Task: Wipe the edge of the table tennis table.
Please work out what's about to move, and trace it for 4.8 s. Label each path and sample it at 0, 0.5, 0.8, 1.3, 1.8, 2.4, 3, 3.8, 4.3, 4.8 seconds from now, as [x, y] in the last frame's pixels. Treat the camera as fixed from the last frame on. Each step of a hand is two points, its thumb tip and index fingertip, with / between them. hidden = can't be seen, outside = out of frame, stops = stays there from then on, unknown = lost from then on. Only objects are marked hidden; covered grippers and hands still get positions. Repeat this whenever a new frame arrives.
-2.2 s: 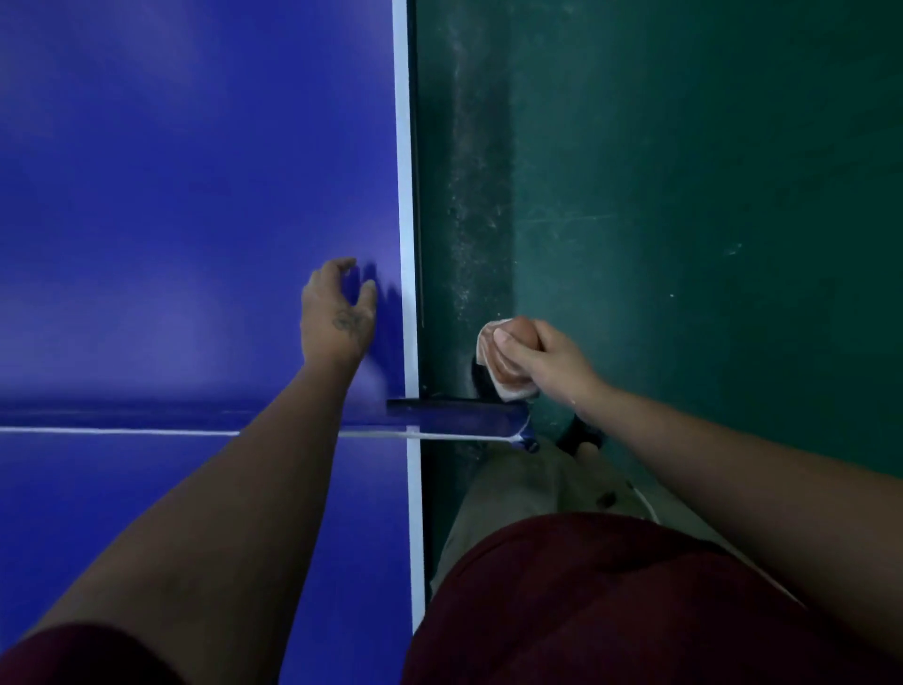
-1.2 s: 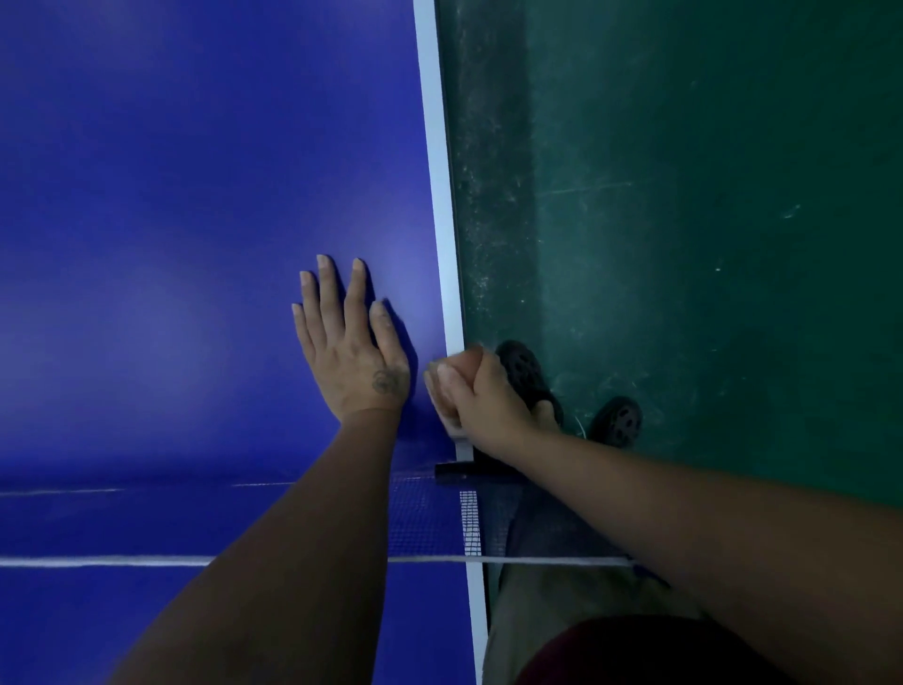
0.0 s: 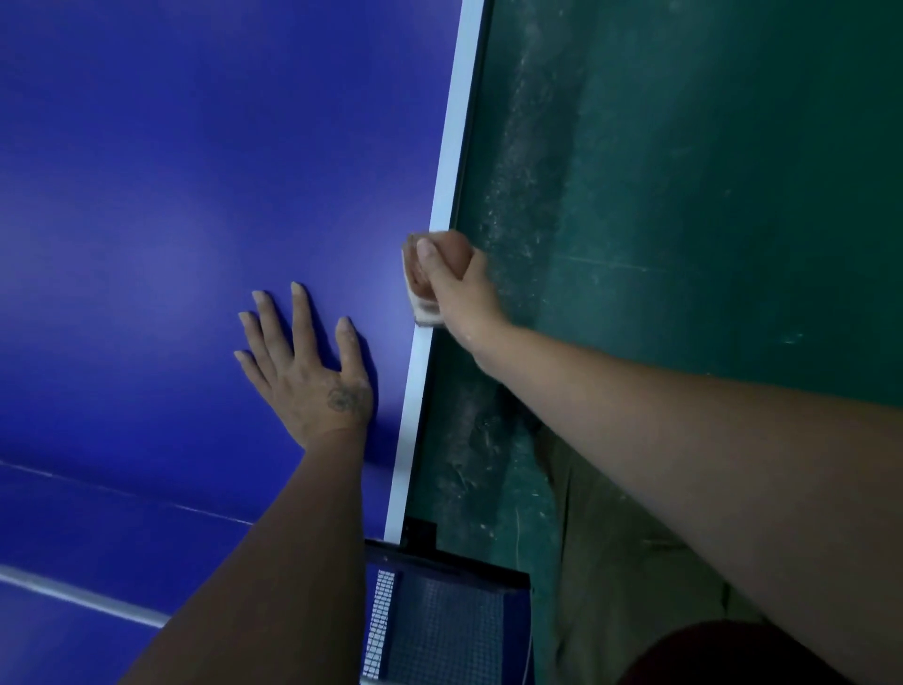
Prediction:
folded orange and white cloth: [435, 271] [437, 231] [449, 192] [443, 187] [461, 94] outside outside outside outside outside
left hand: [334, 322]/[285, 291] [330, 326]/[285, 293] [335, 315]/[289, 281] outside outside outside outside outside outside outside
right hand: [421, 242]/[460, 247] [419, 194]/[450, 211] [426, 147]/[479, 177] [433, 144]/[477, 167] [447, 45]/[494, 79] outside outside outside outside outside

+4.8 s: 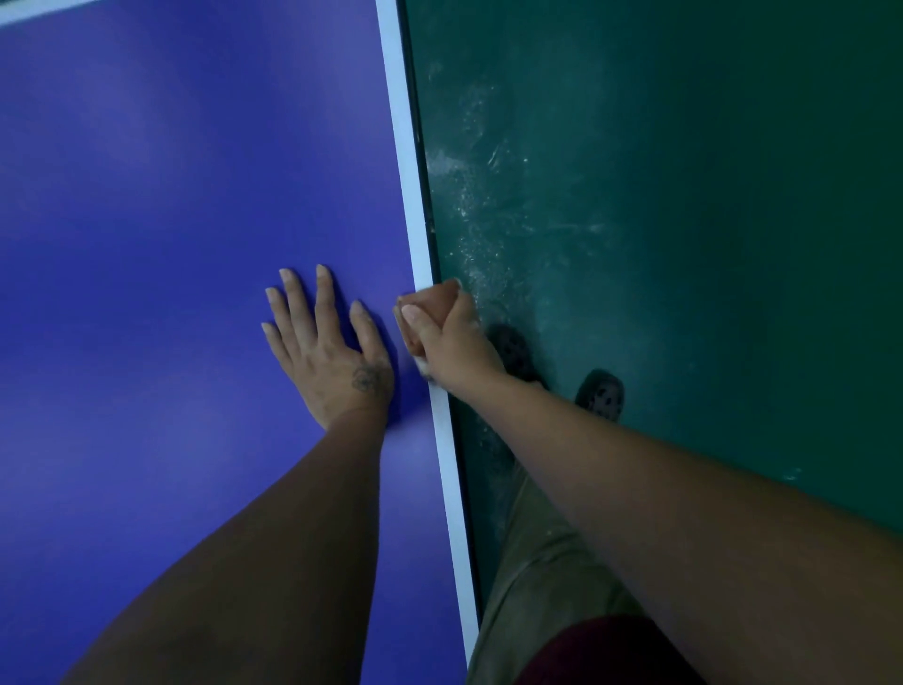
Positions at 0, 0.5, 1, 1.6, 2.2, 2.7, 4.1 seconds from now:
folded orange and white cloth: [425, 318] [405, 194] [417, 249] [408, 140] [396, 67] [393, 1] outside
left hand: [346, 306]/[310, 272] [346, 305]/[311, 270] [346, 311]/[310, 273] [266, 91]/[200, 74] outside/[148, 24] [201, 4]/[150, 29] [194, 24]/[150, 25]
right hand: [406, 301]/[462, 280] [390, 163]/[436, 172] [392, 229]/[447, 220] [383, 110]/[432, 108] [368, 35]/[418, 44] outside outside

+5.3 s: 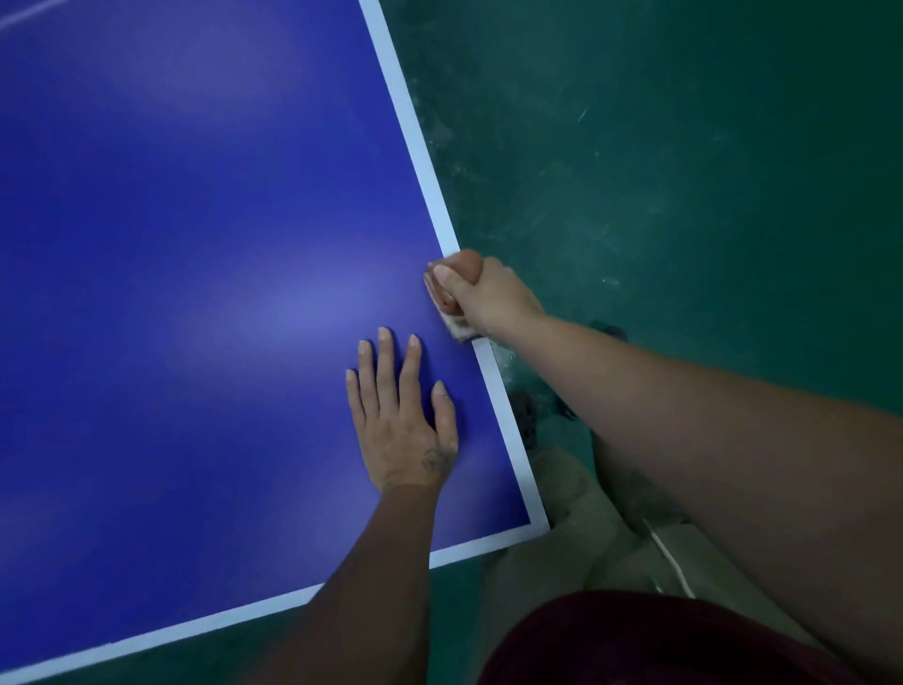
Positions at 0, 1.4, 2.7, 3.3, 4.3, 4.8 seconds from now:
folded orange and white cloth: [453, 288] [427, 199] outside [363, 15] outside outside
left hand: [427, 382]/[398, 340] [331, 115]/[286, 86] outside outside outside outside
right hand: [438, 263]/[468, 271] [410, 177]/[448, 158] outside outside/[393, 1] outside outside

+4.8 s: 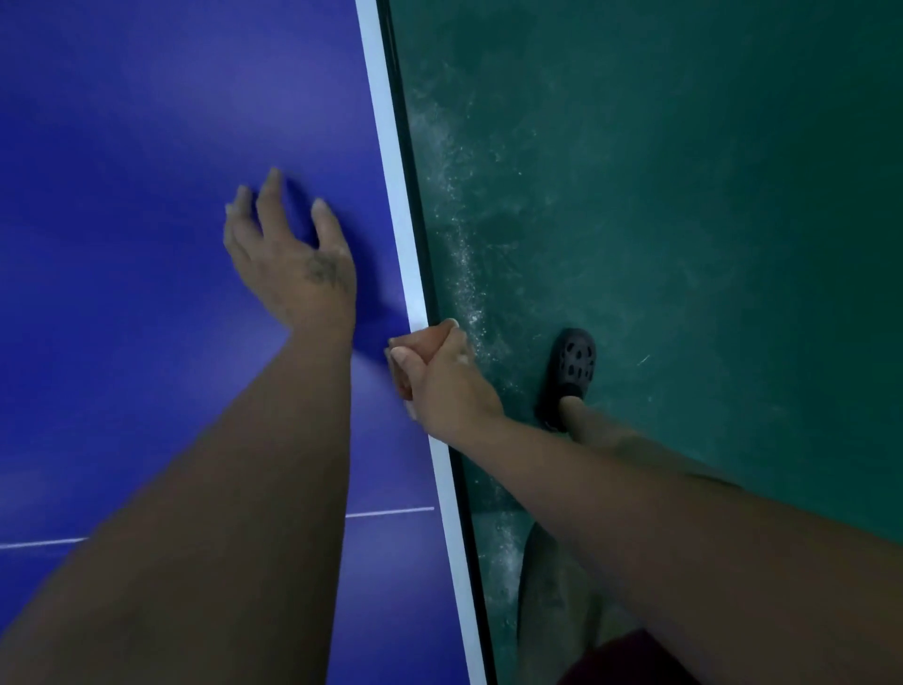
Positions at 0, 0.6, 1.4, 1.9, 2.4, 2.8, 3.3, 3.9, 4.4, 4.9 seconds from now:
folded orange and white cloth: [418, 357] [383, 167] [382, 116] outside [364, 8] outside outside outside outside outside
left hand: [307, 204]/[265, 181] [308, 156]/[271, 121] [308, 148]/[269, 116] [311, 160]/[266, 125] outside outside outside outside outside outside
right hand: [399, 342]/[449, 326] [360, 131]/[411, 158] [359, 72]/[404, 106] outside outside outside outside outside outside outside

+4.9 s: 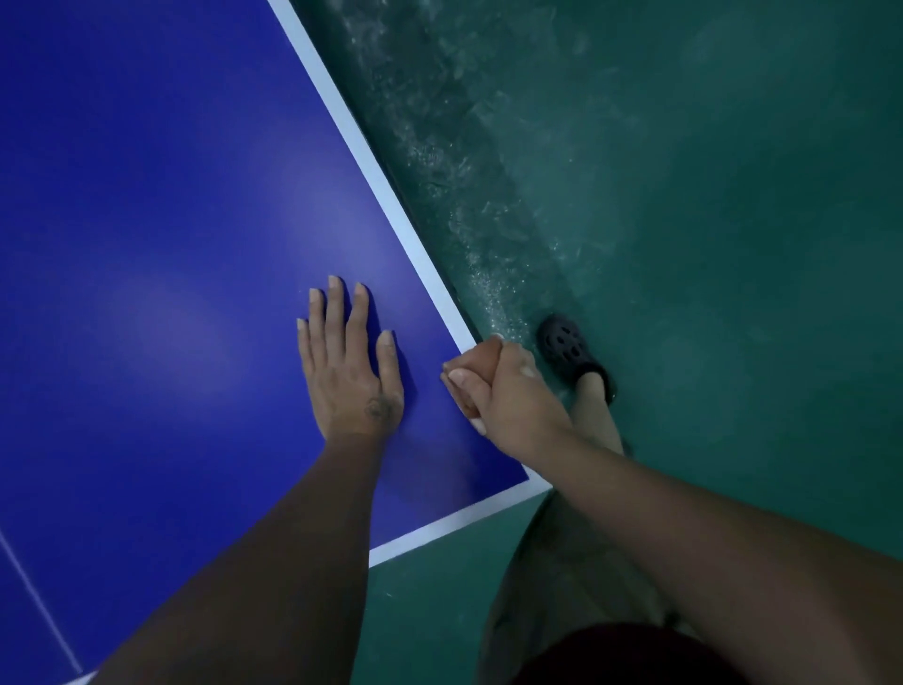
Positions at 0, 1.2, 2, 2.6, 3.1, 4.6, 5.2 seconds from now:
folded orange and white cloth: [471, 373] [388, 222] [363, 173] [310, 77] [286, 36] outside outside
left hand: [374, 329]/[346, 286] [375, 336]/[352, 291] [237, 92]/[219, 85] outside outside outside outside
right hand: [457, 366]/[497, 344] [360, 204]/[390, 237] [334, 150]/[385, 165] [274, 48]/[337, 66] [253, 5]/[313, 33] outside outside

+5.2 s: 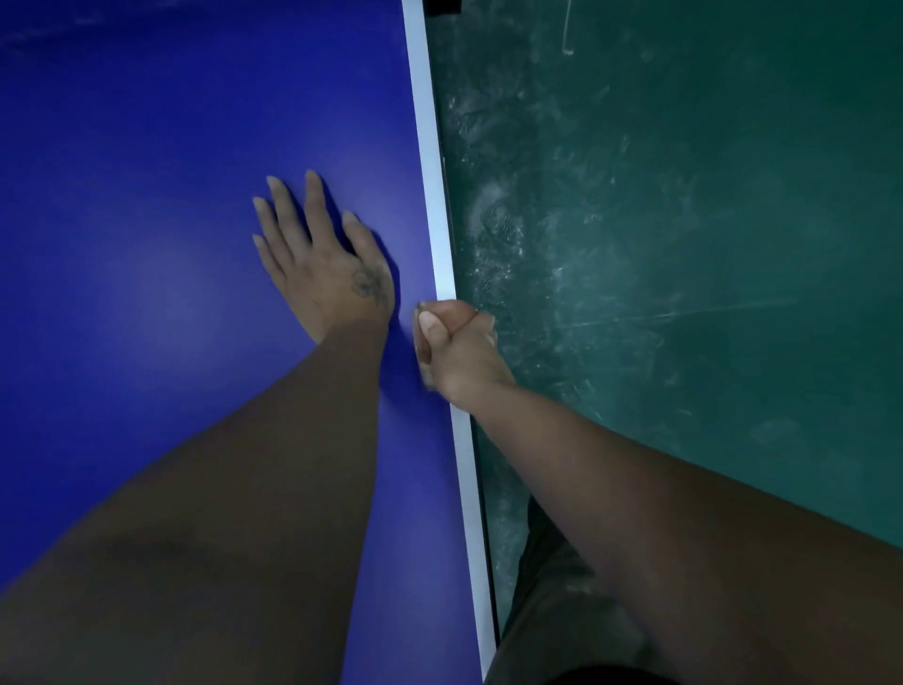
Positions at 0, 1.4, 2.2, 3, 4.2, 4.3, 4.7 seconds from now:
folded orange and white cloth: [443, 332] [429, 225] [424, 150] [438, 66] [460, 109] [478, 129] [568, 127]
left hand: [337, 213]/[298, 177] [335, 212]/[295, 176] [336, 210]/[297, 173] [308, 110]/[258, 89] [312, 106]/[264, 85] [318, 116]/[274, 93] [407, 199]/[379, 172]
right hand: [424, 309]/[462, 318] [414, 194]/[453, 207] [401, 144]/[452, 117] [423, 43]/[449, 44] [423, 104]/[461, 73] [437, 126]/[480, 91] [519, 135]/[555, 85]

